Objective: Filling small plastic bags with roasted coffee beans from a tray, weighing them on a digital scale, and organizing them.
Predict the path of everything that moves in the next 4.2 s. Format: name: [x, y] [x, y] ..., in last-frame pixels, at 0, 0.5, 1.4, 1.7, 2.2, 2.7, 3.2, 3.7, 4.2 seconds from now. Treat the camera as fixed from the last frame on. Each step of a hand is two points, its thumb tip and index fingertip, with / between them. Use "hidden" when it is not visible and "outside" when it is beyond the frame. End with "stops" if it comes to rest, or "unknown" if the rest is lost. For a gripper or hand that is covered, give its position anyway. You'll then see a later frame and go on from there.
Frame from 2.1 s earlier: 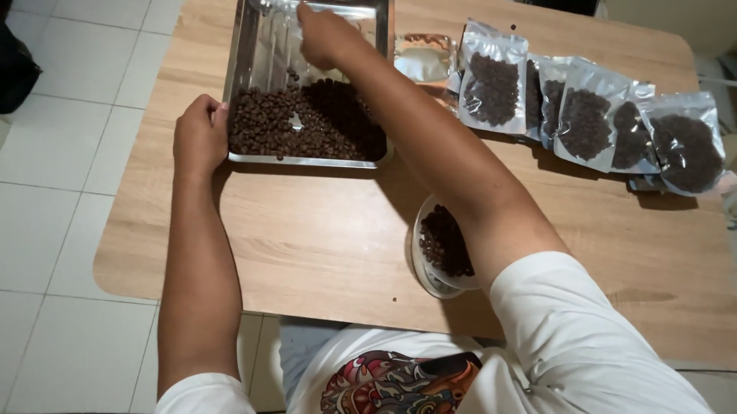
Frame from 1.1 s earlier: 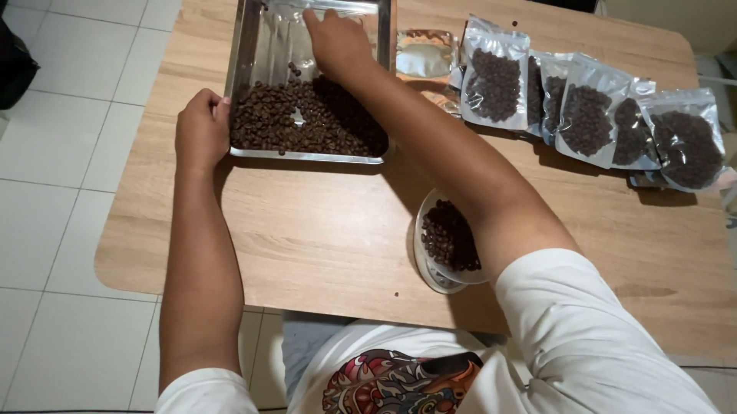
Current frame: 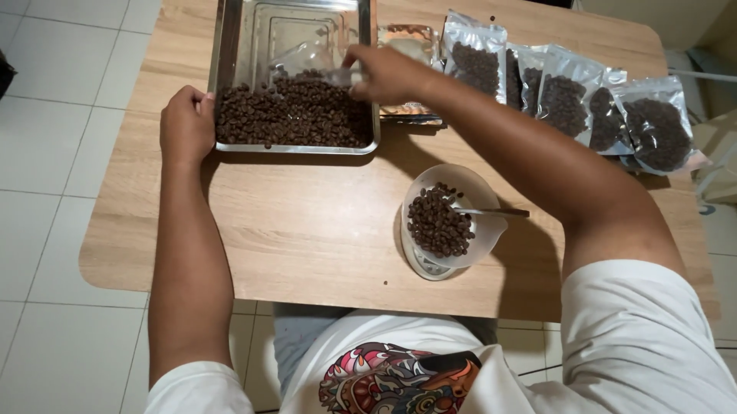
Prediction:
clear plastic scoop: [317, 64] [343, 45] [341, 44] [351, 28] [368, 59] [383, 89] [326, 109] [293, 112] [293, 109]
right hand: [353, 92]/[344, 71] [382, 68]/[371, 45] [388, 54]/[375, 30] [398, 33]/[388, 28] unknown

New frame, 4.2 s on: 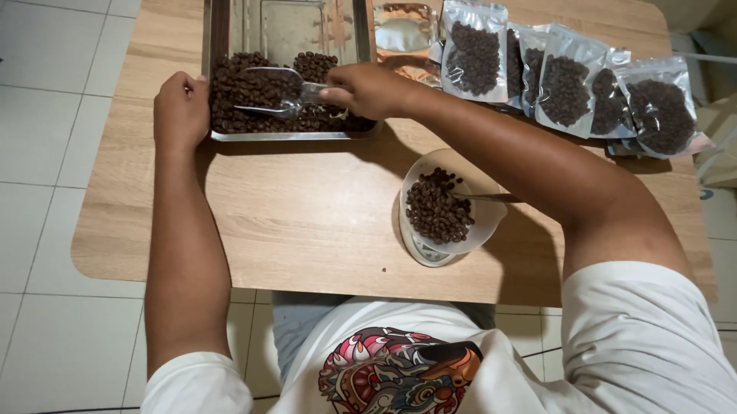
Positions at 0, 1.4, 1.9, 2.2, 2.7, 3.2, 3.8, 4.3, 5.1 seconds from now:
clear plastic scoop: [288, 92] [544, 163] [543, 191] [556, 183] [479, 63] outside [305, 71] [356, 46] [292, 104]
right hand: [322, 96]/[335, 103] [631, 174]/[615, 166] [613, 208]/[608, 189] [619, 218]/[616, 172] [552, 103]/[556, 68] [349, 6]/outside [353, 87]/[344, 68] [391, 83]/[380, 57] [341, 130]/[329, 111]

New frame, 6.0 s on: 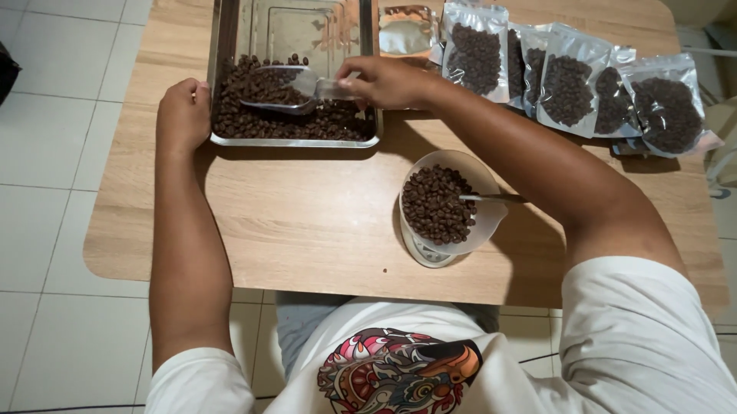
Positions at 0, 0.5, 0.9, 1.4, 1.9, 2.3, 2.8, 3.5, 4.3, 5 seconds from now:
clear plastic scoop: [297, 89] [375, 31] [511, 120] [526, 204] [518, 228] [520, 224] [532, 217] [550, 173] [362, 87] [295, 108]
left hand: [200, 82]/[197, 110] [207, 84]/[206, 110] [208, 89]/[208, 105] [204, 88]/[208, 101] stops
right hand: [346, 85]/[339, 87] [440, 59]/[432, 37] [578, 165]/[573, 140] [578, 252]/[582, 227] [575, 259]/[578, 231] [574, 244]/[597, 222] [574, 227]/[636, 194] [599, 192]/[688, 178] [394, 99]/[389, 85] [333, 110]/[327, 92]

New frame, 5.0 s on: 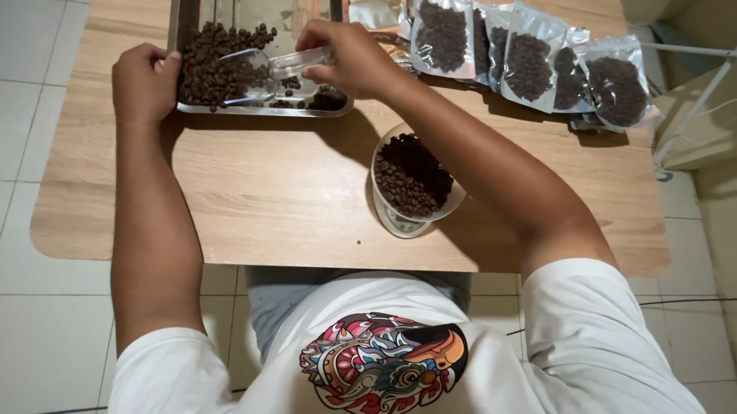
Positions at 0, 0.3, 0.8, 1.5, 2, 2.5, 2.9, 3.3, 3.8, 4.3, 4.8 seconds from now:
clear plastic scoop: [265, 72] [255, 74] [289, 32] [363, 24] [517, 137] [536, 140] [514, 60] [333, 15] [298, 31] [321, 28] [298, 5]
left hand: [174, 53]/[173, 67] [175, 53]/[174, 66] [208, 93]/[155, 36] [171, 45]/[167, 53] [187, 40]/[191, 41] [176, 35]/[177, 24] [166, 32]/[174, 33] [172, 47]/[172, 43] stops
right hand: [305, 76]/[298, 57] [299, 78]/[302, 66] [350, 51]/[345, 38] [438, 47]/[431, 29] [605, 145]/[584, 117] [610, 149]/[596, 117] [587, 79]/[587, 39] [377, 35]/outside [333, 42]/[320, 22] [374, 44]/[353, 22] [344, 27]/[339, 4]

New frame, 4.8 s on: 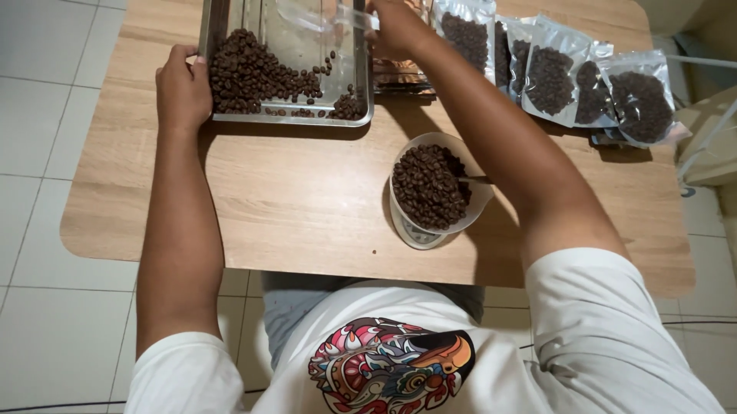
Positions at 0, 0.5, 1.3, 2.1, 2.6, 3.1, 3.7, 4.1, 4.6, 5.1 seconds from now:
clear plastic scoop: [322, 18] [354, 50] stops
empty foil zip pouch: [397, 69] [397, 69] [397, 69] [441, 71] [455, 81] [467, 82] [520, 126] [534, 81] [554, 84] [575, 78]
left hand: [197, 58]/[199, 53] [189, 53]/[178, 37] [412, 102]/[412, 67] [396, 81]/[394, 78] [390, 83]/[388, 97] [395, 53]/[380, 63] [494, 127]/[438, 113] [467, 76]/[452, 87] [492, 74]/[505, 73] [484, 82]/[482, 71]
right hand: [366, 40]/[362, 18] [475, 77]/[470, 57] [543, 212]/[540, 214] [547, 212]/[544, 213] [544, 210]/[541, 212] [551, 218]/[545, 206] [453, 116]/[463, 107] [498, 97]/[524, 84] [504, 78]/[528, 68] [509, 85]/[538, 89]

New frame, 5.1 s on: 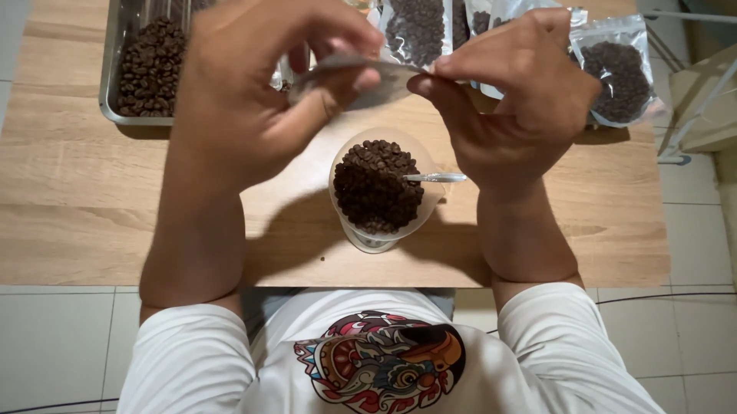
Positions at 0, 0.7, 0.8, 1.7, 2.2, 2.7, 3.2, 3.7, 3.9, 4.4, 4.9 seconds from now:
empty foil zip pouch: [368, 83] [381, 78] [382, 84] [399, 67] [399, 64] [405, 46] [344, 31] [346, 28] [341, 29] [318, 47] [366, 102]
left hand: [377, 68]/[367, 55] [381, 37]/[332, 56] [394, 47]/[339, 50] [400, 74]/[400, 68] [410, 93]/[397, 73] [391, 79]/[392, 74] [383, 102]/[366, 91] [368, 100]/[345, 95] [378, 99]/[363, 95] [369, 92]/[349, 100] [380, 56]/[394, 21]
right hand: [407, 70]/[441, 73] [416, 56]/[434, 55] [429, 47]/[449, 45] [393, 121]/[414, 78] [389, 120]/[412, 83] [392, 79]/[400, 87] [404, 87]/[409, 103] [385, 97]/[393, 104] [397, 97]/[400, 112] [403, 76]/[414, 98] [417, 97]/[372, 119]

